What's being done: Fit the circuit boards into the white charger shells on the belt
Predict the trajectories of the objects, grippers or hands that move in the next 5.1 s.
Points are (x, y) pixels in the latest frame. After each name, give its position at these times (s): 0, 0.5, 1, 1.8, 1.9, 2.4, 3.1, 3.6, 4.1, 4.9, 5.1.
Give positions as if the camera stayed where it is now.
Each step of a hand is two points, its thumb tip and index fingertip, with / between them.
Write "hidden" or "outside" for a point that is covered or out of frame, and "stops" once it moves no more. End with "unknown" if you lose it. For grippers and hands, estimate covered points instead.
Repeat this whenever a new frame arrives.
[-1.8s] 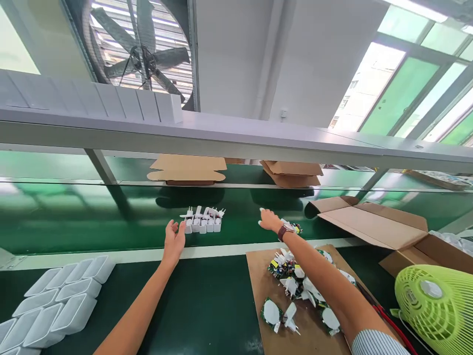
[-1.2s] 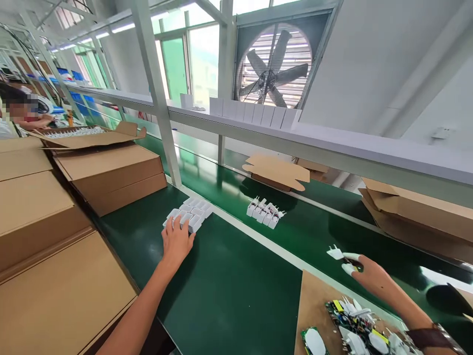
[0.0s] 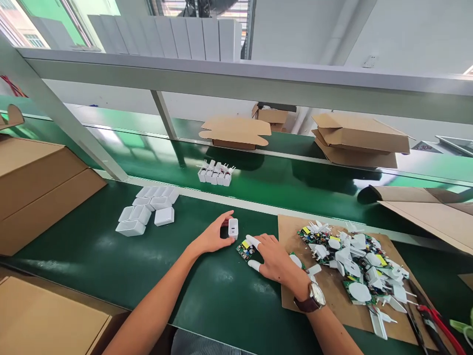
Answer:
white charger shell: (233, 228) (233, 230) (237, 230) (242, 239) (242, 239) (242, 239) stops
circuit board with plug cap: (246, 249) (251, 239) (260, 229) (258, 236) (257, 236) (258, 235) (259, 236) (259, 236) (251, 239) (235, 234) (237, 232)
left hand: (232, 238)/(234, 211) (230, 239)/(234, 211) (239, 240)/(238, 220) (241, 242)/(250, 225) (242, 242)/(250, 225) (242, 243)/(251, 226) (242, 243)/(250, 226) (244, 244)/(251, 226) (243, 249)/(249, 226) (237, 238)/(236, 217) (239, 243)/(236, 216)
right hand: (253, 260)/(244, 240) (259, 254)/(250, 236) (264, 245)/(264, 225) (261, 251)/(256, 227) (261, 251)/(256, 227) (262, 252)/(257, 226) (262, 253)/(255, 227) (262, 252)/(255, 226) (260, 248)/(254, 232) (248, 251)/(241, 241) (252, 253)/(243, 241)

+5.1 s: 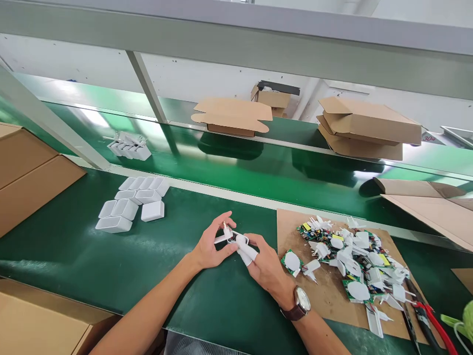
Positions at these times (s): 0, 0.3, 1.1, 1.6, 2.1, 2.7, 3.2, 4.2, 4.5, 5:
white charger shell: (240, 242) (239, 239) (242, 243) (245, 243) (248, 237) (242, 239) (248, 238) (243, 235) (241, 227) (269, 217)
circuit board with plug cap: (233, 236) (236, 234) (237, 237) (239, 234) (243, 231) (248, 228) (243, 233) (253, 225) (239, 220) hidden
left hand: (235, 244)/(231, 214) (236, 239)/(233, 214) (240, 251)/(230, 212) (240, 253)/(228, 211) (243, 248)/(235, 216) (248, 261)/(233, 212) (246, 259)/(229, 210) (243, 242)/(238, 215) (242, 234)/(233, 206) (260, 225)/(261, 201)
right hand: (248, 251)/(239, 239) (246, 249)/(238, 240) (248, 249)/(239, 237) (249, 249)/(238, 238) (252, 236)/(243, 234) (250, 242)/(249, 232) (250, 247)/(241, 237) (249, 239)/(249, 227) (243, 258)/(236, 249) (238, 272)/(232, 274)

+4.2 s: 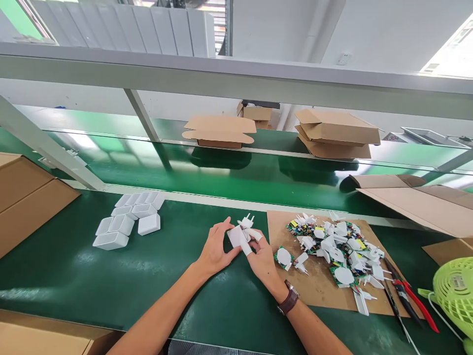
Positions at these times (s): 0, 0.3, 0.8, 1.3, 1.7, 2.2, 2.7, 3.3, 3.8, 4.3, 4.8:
white charger shell: (236, 237) (234, 231) (260, 219) stops
circuit board with plug cap: (245, 226) (233, 224) hidden hidden hidden hidden hidden hidden hidden hidden hidden
white charger shell: (149, 225) (149, 225) (149, 225) (170, 228) (230, 234) (223, 237) (224, 233) (229, 240) (230, 241) (231, 242) (236, 242)
circuit board with plug cap: (283, 258) (283, 258) (283, 258) (283, 258) (283, 257) (243, 243) stops
left hand: (238, 244)/(230, 218) (236, 237)/(226, 212) (252, 227)/(251, 205) (175, 229)/(172, 218) (232, 241)/(233, 224) (225, 244)/(226, 225) (223, 243)/(223, 215) (231, 247)/(235, 224) stops
right hand: (242, 239)/(242, 229) (237, 257)/(230, 248) (234, 273)/(229, 276) (231, 272)/(227, 271) (289, 268)/(286, 268) (247, 246)/(245, 242) (251, 249)/(244, 236) (250, 251)/(247, 232) (249, 252)/(243, 232) (250, 251)/(245, 231) (244, 252)/(239, 237)

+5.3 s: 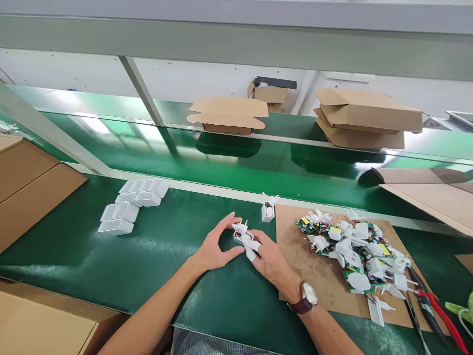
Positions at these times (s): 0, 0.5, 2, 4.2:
white charger shell: (243, 240) (241, 239) (241, 216) (258, 213)
circuit board with plug cap: (239, 234) (237, 237) (238, 211) hidden
left hand: (239, 248)/(233, 215) (234, 239)/(231, 239) (244, 223)/(237, 204) (140, 197)/(119, 191)
right hand: (249, 247)/(239, 237) (248, 245)/(240, 233) (276, 225)/(275, 212) (259, 241)/(257, 224)

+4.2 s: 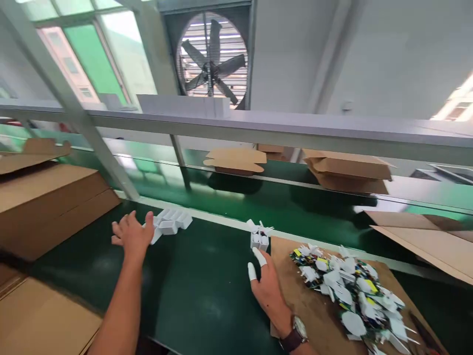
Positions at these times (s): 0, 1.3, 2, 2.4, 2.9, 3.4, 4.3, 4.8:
white charger shell: hidden (231, 244) (226, 253) (227, 253) (230, 257) stops
circuit board with plug cap: hidden (323, 271) (245, 259) (243, 259) (239, 255) stops
left hand: (162, 216)/(148, 211) (230, 250)/(227, 252) (225, 264)/(229, 239) (228, 265)/(229, 239) (231, 265)/(235, 238) (231, 265)/(237, 241) (232, 265)/(236, 238) (233, 266)/(239, 244)
right hand: (252, 264)/(251, 248) (329, 270)/(315, 254) (252, 270)/(246, 256) (253, 270)/(248, 254) (248, 269)/(244, 248) stops

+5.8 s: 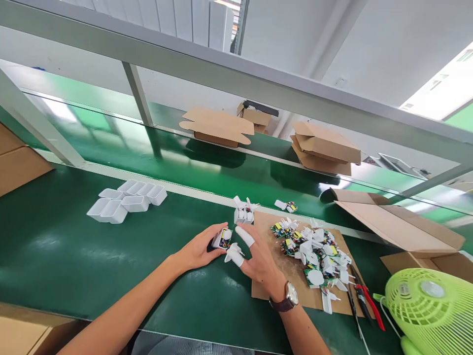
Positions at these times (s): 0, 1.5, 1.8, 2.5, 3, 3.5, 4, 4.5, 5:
white charger shell: (220, 240) (216, 236) (218, 237) (212, 228) (215, 233) (216, 234) (216, 234) (220, 238) (220, 235)
left hand: (220, 248)/(227, 224) (217, 240)/(224, 221) (218, 240)/(226, 224) (212, 235)/(217, 215) (217, 240)/(223, 221) (218, 241)/(224, 222) (219, 241)/(225, 221) (220, 246)/(228, 223) (220, 242)/(224, 221)
right hand: (236, 245)/(238, 225) (230, 245)/(225, 224) (233, 248)/(226, 228) (233, 245)/(231, 227) (231, 246)/(230, 225) (232, 245)/(231, 223) (232, 245)/(231, 222) (227, 248)/(229, 227) (231, 242)/(226, 228)

